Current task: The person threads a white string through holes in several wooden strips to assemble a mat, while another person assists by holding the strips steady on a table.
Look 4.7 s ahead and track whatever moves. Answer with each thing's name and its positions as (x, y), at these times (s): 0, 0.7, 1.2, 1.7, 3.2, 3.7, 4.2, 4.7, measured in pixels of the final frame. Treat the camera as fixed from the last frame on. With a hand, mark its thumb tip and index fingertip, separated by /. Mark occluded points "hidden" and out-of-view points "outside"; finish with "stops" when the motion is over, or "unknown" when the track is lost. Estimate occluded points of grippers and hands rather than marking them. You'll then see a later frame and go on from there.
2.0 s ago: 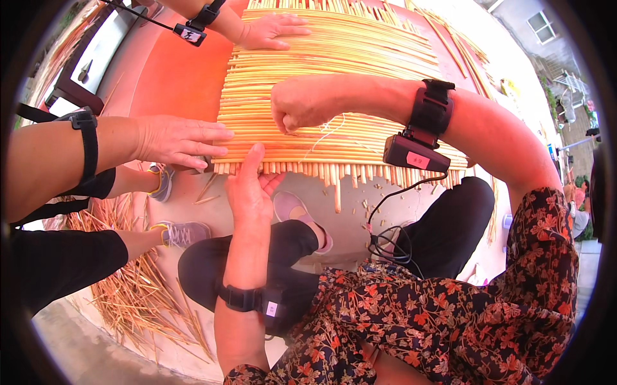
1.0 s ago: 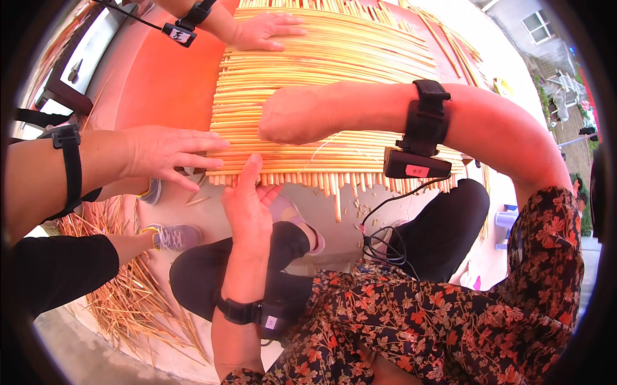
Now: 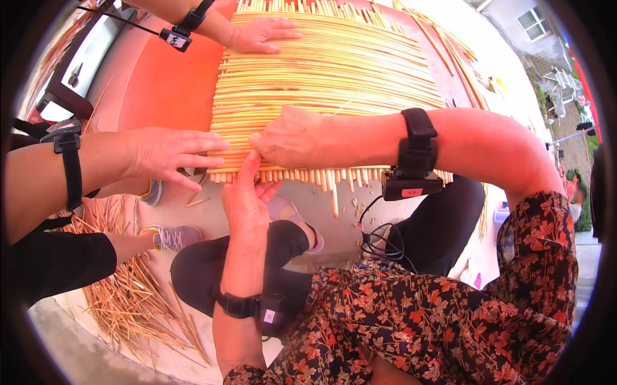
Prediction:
mat of thin wooden strips: (324, 85) (337, 94) (335, 99) (333, 97) (329, 96) (318, 97) (314, 97) (319, 96)
white string with needle: (341, 107) (320, 135) (320, 135) (320, 137) (282, 168) (277, 163) stops
left hand: (252, 155)/(256, 153) (252, 163)/(252, 160) (262, 172)/(259, 170) (260, 174)/(256, 171) (250, 173)/(245, 170) (269, 190)/(268, 180) (271, 184)/(268, 176) (190, 145)/(220, 158)
right hand: (276, 158)/(277, 147) (322, 254)/(318, 248) (315, 186)/(308, 181) (305, 171)/(293, 165) (327, 180)/(322, 174) (320, 187)/(316, 184) (315, 186)/(312, 184) (326, 183)/(323, 182)

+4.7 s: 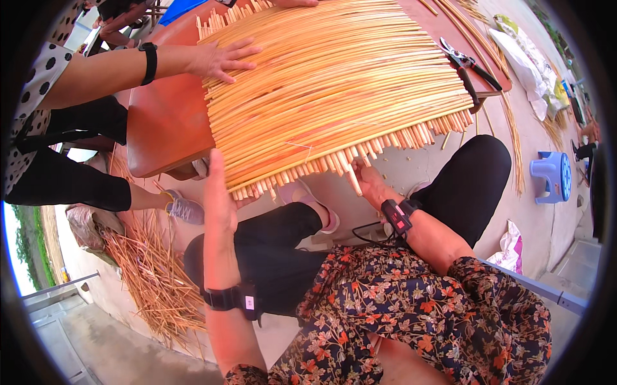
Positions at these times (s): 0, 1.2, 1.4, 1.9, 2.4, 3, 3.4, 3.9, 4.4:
white string with needle: (304, 147) (312, 148) (313, 149) (319, 149) (316, 150) (324, 158) (328, 160) stops
left hand: (210, 153)/(243, 156) (226, 153)/(246, 164) (225, 154)/(244, 163) (225, 158)/(242, 166) (225, 157)/(242, 161) (225, 162)/(246, 165) (229, 164)/(248, 167) (230, 164)/(251, 163) (235, 163)/(255, 165)
right hand: (356, 159)/(353, 159) (289, 196)/(294, 205) (292, 194)/(296, 205) (296, 193)/(286, 189) (310, 200)/(300, 203) (326, 211)/(309, 214) (330, 213)/(313, 216) (333, 212)/(316, 213) (327, 215)/(309, 211)

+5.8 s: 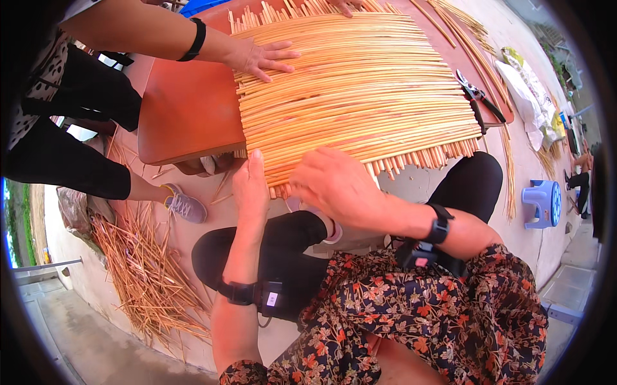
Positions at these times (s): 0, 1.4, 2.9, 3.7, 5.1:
mat of thin wooden strips: (347, 87) (356, 102) (343, 102) (338, 100) (331, 102)
white string with needle: hidden (300, 151) (280, 183) (278, 184) (263, 140)
left hand: (254, 152)/(267, 161) (265, 166)/(276, 173) (257, 169)/(270, 181) (255, 169)/(267, 185) (251, 97)/(274, 93)
right hand: (306, 197)/(307, 190) (310, 27)/(313, 40) (280, 162)/(276, 163) (262, 164)/(266, 160) (245, 188)/(238, 171)

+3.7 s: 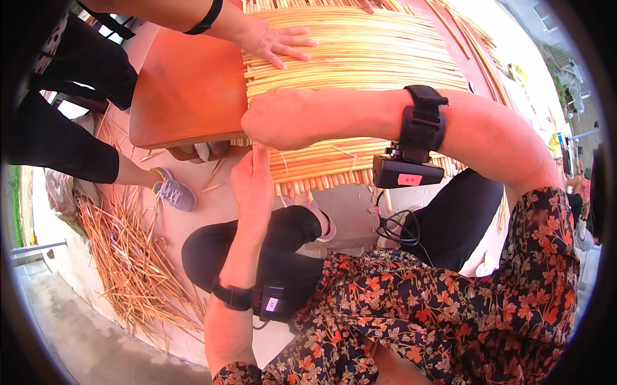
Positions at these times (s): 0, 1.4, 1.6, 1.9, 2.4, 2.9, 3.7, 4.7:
mat of thin wooden strips: (353, 82) (341, 85) (337, 83) (351, 85) (364, 85) (349, 83) (315, 53) (313, 68)
white string with needle: (283, 161) (270, 115) (262, 123) (249, 135) (242, 137) (242, 157) (297, 138) (306, 152)
left hand: (262, 142)/(271, 161) (260, 71)/(284, 70) (268, 115)/(270, 116) (234, 143)/(249, 154) (229, 143)/(243, 150) (233, 169)/(249, 172) (312, 151)/(324, 153) (329, 167)/(329, 178)
right hand: (271, 138)/(275, 134) (248, 162)/(243, 145) (263, 151)/(250, 126) (376, 200)/(378, 198) (413, 156)/(399, 160) (408, 141)/(392, 144) (411, 102)/(410, 104) (331, 171)/(329, 156)

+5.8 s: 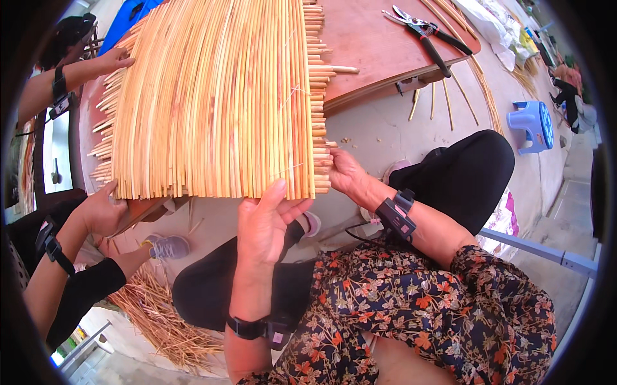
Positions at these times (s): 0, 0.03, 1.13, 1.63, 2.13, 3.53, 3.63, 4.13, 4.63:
mat of thin wooden strips: (217, 89) (217, 89) (213, 88) (208, 92) (210, 97) (215, 95) (215, 96) (214, 90) (202, 87)
white string with needle: (292, 167) (294, 166) (288, 170) (299, 168) (312, 166) (323, 166) (324, 165) (318, 161) hidden
left hand: (279, 182)/(288, 172) (280, 183)/(288, 172) (307, 186)/(310, 175) (227, 183)/(248, 183) (246, 187)/(254, 187) (252, 183)/(257, 181) (251, 183)/(257, 180) (251, 176)/(259, 175) (241, 171)/(248, 169)
right hand: (317, 145)/(313, 142) (317, 146)/(314, 142) (321, 142)/(321, 142) (297, 158)/(282, 157) (307, 156)/(287, 162) (309, 152)/(290, 155) (308, 151)/(289, 155) (304, 156)/(286, 155) (265, 164)/(266, 155)

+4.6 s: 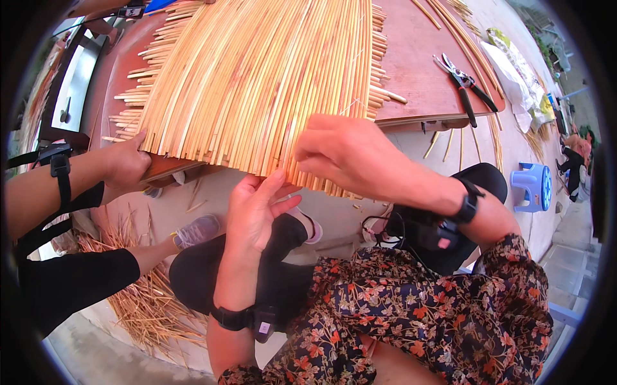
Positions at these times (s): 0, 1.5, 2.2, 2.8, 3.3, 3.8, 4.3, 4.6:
mat of thin wooden strips: (265, 81) (257, 90) (253, 92) (251, 92) (251, 91) (248, 87) (246, 76) (245, 77)
white string with needle: hidden (275, 127) (268, 152) (269, 153) (274, 152) (272, 156) hidden hidden
left hand: (280, 171)/(283, 170) (267, 159)/(270, 159) (264, 157)/(267, 164) (261, 158)/(265, 165) (260, 158)/(262, 169) (258, 159)/(260, 171) (258, 158)/(260, 166) (254, 160)/(256, 164)
right hand: (314, 169)/(314, 162) (273, 55)/(271, 63) (274, 135)/(268, 133) (267, 140)/(264, 139) (262, 135)/(268, 133) (252, 139)/(256, 132) (258, 150)/(260, 142) (257, 157)/(261, 149)

